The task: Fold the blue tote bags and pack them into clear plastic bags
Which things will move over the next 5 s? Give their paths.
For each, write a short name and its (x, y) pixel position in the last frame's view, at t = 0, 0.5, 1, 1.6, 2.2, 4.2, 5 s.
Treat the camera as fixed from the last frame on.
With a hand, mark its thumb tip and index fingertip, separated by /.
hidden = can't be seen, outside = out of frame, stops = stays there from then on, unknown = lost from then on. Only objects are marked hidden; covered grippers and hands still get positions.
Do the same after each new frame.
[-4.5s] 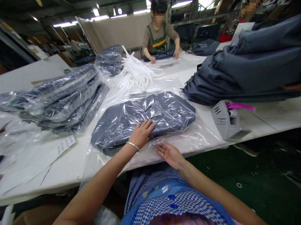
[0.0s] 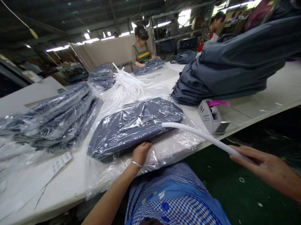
clear plastic bag with blue tote inside: (136, 127) (135, 128) (138, 127) (146, 124) (143, 130) (148, 123) (149, 123)
white foam strip: (216, 142) (219, 156) (221, 173) (151, 151) (135, 157) hidden (124, 151)
left hand: (151, 147)/(152, 145) (169, 141)/(166, 136) (165, 118)/(166, 118) (148, 120)/(150, 119) (157, 110)/(153, 110) (121, 170)/(123, 166) (79, 201)/(81, 190)

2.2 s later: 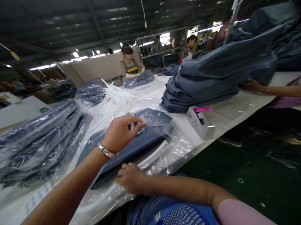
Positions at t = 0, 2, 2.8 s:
clear plastic bag with blue tote inside: (134, 145) (144, 135) (146, 134)
white foam strip: (129, 176) hidden (117, 170)
left hand: (145, 124)/(143, 124) (114, 195)/(116, 190) outside

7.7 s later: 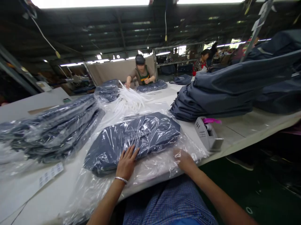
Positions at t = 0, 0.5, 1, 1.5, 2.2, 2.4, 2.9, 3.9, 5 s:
clear plastic bag with blue tote inside: (134, 141) (133, 141) (132, 142) (137, 140) (136, 139) (136, 140) (137, 139) (138, 141) (141, 139)
left hand: (132, 159)/(139, 148) (133, 160)/(138, 149) (128, 165)/(137, 152) (119, 149)/(120, 141) (111, 150)/(111, 141) (122, 163)/(126, 153) (117, 171)/(125, 160) (116, 171)/(125, 159) (110, 175)/(118, 162)
right hand: (174, 155)/(171, 153) (186, 154)/(176, 152) (157, 137)/(153, 130) (151, 130)/(153, 122) (159, 125)/(159, 119) (157, 136)/(152, 132) (179, 148)/(171, 144) (182, 168)/(176, 168) (176, 147)/(166, 144)

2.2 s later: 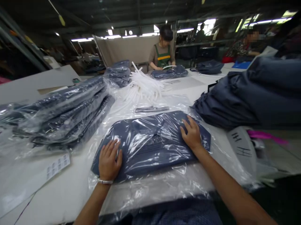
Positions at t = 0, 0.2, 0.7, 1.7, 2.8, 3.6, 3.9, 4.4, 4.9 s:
clear plastic bag with blue tote inside: (151, 144) (152, 145) (153, 145) (155, 149) (158, 146) (153, 151) (154, 145) (161, 145) (161, 144)
left hand: (121, 152)/(121, 142) (134, 171)/(139, 160) (127, 181)/(137, 169) (126, 181)/(138, 170) (120, 183)/(129, 170) (119, 185)/(131, 174) (117, 183)/(131, 171) (126, 207)/(127, 195) (112, 182)/(115, 177)
right hand: (182, 128)/(182, 121) (178, 144)/(173, 138) (206, 163)/(197, 159) (217, 201)/(207, 199) (203, 163)/(191, 158) (208, 184)/(199, 184) (183, 146)/(182, 147) stops

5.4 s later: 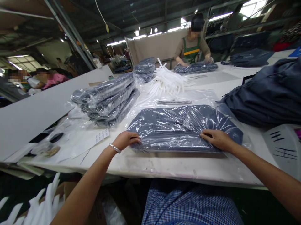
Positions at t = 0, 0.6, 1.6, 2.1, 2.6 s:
clear plastic bag with blue tote inside: (184, 128) (184, 128) (186, 127) (175, 125) hidden
left hand: (140, 140)/(138, 142) (139, 135)/(136, 140) (133, 129)/(132, 128) (152, 142)/(152, 135) unknown
right hand: (201, 135)/(202, 138) (201, 134)/(202, 138) (197, 133)/(203, 138) (197, 133)/(202, 137) (237, 165)/(241, 154)

